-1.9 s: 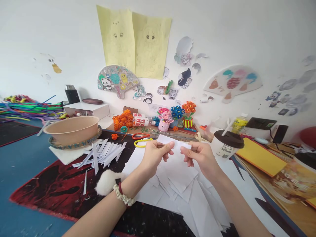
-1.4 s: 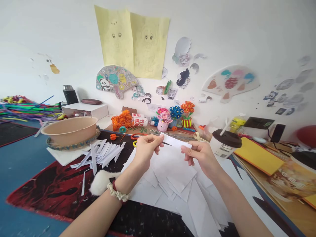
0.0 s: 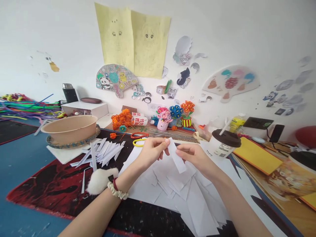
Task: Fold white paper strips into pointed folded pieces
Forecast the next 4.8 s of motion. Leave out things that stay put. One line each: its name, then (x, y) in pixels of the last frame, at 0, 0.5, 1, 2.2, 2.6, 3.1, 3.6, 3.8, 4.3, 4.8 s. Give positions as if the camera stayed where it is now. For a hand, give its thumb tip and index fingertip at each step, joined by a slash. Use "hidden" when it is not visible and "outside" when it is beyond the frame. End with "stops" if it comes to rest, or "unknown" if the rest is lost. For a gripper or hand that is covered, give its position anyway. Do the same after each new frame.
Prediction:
white paper strip: (176, 156) (177, 153) (174, 151) (179, 150) (180, 148) (177, 153) (198, 140) (184, 146) (181, 152) (183, 145)
left hand: (172, 139)/(170, 154) (174, 142)/(171, 148) (172, 143)/(174, 148) (178, 144)/(178, 150) (176, 147)/(175, 153) (175, 150)/(173, 155) (169, 151)/(170, 154) (173, 143)/(174, 149) (172, 154)/(172, 160) (173, 143)/(173, 149)
right hand: (175, 151)/(175, 157) (173, 150)/(181, 157) (173, 150)/(174, 149) (182, 142)/(179, 147) (177, 146)/(177, 148) (176, 146)/(178, 151) (199, 133)/(199, 135) (185, 140)/(187, 144) (182, 142)/(184, 147) (186, 140)/(186, 143)

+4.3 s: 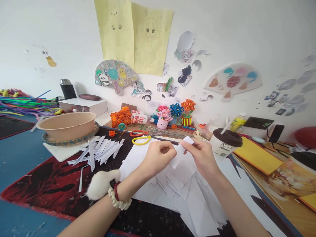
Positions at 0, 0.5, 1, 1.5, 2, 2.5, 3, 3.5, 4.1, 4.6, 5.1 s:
white paper strip: (181, 151) (183, 144) (178, 156) (181, 162) (184, 169) (165, 137) (178, 143) (180, 144) (178, 151) (176, 158) (177, 160)
left hand: (173, 153)/(173, 159) (173, 142)/(173, 148) (169, 145)/(170, 150) (172, 150)/(173, 156) (173, 152)/(175, 158) (155, 130)/(156, 134) (170, 146)/(172, 136) (182, 150)/(182, 144) (178, 147)/(180, 148) (174, 144)/(173, 146) (175, 142)/(171, 146)
right hand: (182, 141)/(185, 146) (187, 138)/(186, 142) (179, 148)/(174, 154) (176, 155)/(175, 159) (180, 159)/(184, 164) (183, 150)/(182, 156) (179, 144)/(180, 151) (181, 144)/(178, 146) (182, 143)/(178, 144) (179, 144)/(172, 147) (180, 143)/(173, 143)

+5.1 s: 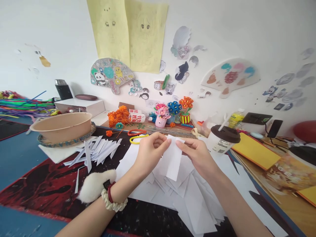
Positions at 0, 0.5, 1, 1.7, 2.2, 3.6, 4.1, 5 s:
white paper strip: (174, 158) (174, 162) (174, 162) (176, 156) (176, 157) (182, 161) (181, 161) (186, 150)
left hand: (172, 140)/(168, 145) (172, 145)/(176, 144) (175, 141)/(172, 145) (174, 140)/(171, 144) (174, 141)/(171, 144) (172, 139)/(172, 146) (170, 141)/(165, 151) (169, 136)/(167, 141)
right hand: (176, 141)/(169, 142) (177, 141)/(173, 145) (178, 143)/(172, 139) (173, 148)/(169, 141) (173, 147)/(169, 142) (174, 150)/(172, 151) (173, 150)/(173, 152) (185, 136)/(177, 144)

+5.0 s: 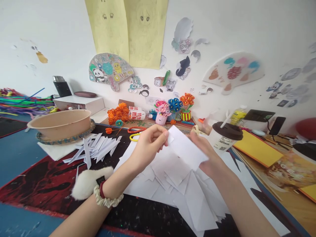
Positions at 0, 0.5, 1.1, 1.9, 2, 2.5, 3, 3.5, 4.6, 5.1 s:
white paper strip: (187, 147) (184, 129) (181, 130) (176, 127) (175, 127) (171, 124) (169, 125) (171, 126) (172, 126) (173, 128)
left hand: (169, 133)/(167, 138) (172, 137)/(168, 138) (170, 146)/(174, 134) (175, 142)/(174, 141) (175, 141)/(170, 130) (174, 138)/(172, 140) (175, 139)/(172, 140) (175, 141)/(172, 143) (175, 141)/(173, 142) (174, 139)/(170, 149)
right hand: (186, 133)/(177, 142) (176, 138)/(173, 142) (183, 136)/(182, 143) (177, 143)/(177, 143) (177, 142)/(176, 144) (176, 144)/(174, 145) (175, 144)/(173, 147) stops

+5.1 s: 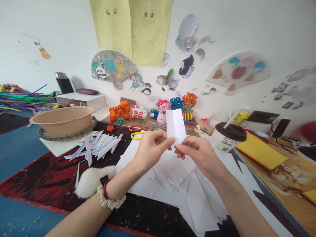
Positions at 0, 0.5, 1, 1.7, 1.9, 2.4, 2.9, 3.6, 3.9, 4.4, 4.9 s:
white paper strip: (176, 127) (176, 127) (176, 127) (177, 144) (175, 146) (176, 152) (174, 151) (176, 151) (174, 151) (178, 155) (176, 152)
left hand: (176, 138)/(172, 148) (176, 137)/(171, 150) (173, 136)/(168, 146) (178, 147)/(178, 151) (175, 141)/(173, 148) (173, 141)/(171, 143) (169, 138)/(168, 139) (175, 140)/(177, 141) (175, 140)/(174, 140) (178, 141)/(175, 146) (174, 137)/(171, 142)
right hand: (176, 145)/(174, 149) (176, 144)/(175, 151) (183, 136)/(176, 149) (181, 136)/(175, 137) (179, 140)/(175, 140) (178, 141)/(177, 150) (175, 141)/(185, 156) (178, 139)/(177, 148) (177, 141)/(174, 147) (177, 140)/(176, 148) (173, 146)/(170, 144)

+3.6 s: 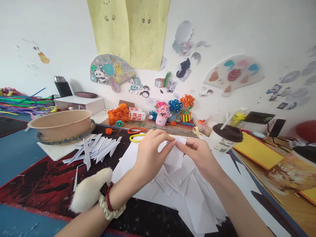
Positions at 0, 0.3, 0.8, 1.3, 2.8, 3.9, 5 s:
white paper strip: (174, 153) (172, 153) (177, 158) (174, 154) (173, 155) (177, 161) (176, 158)
right hand: (176, 142)/(175, 150) (175, 143)/(173, 150) (175, 142)/(174, 150) (171, 149)/(168, 147) (172, 145)/(172, 154) (172, 149)/(174, 159) (172, 147)/(170, 156)

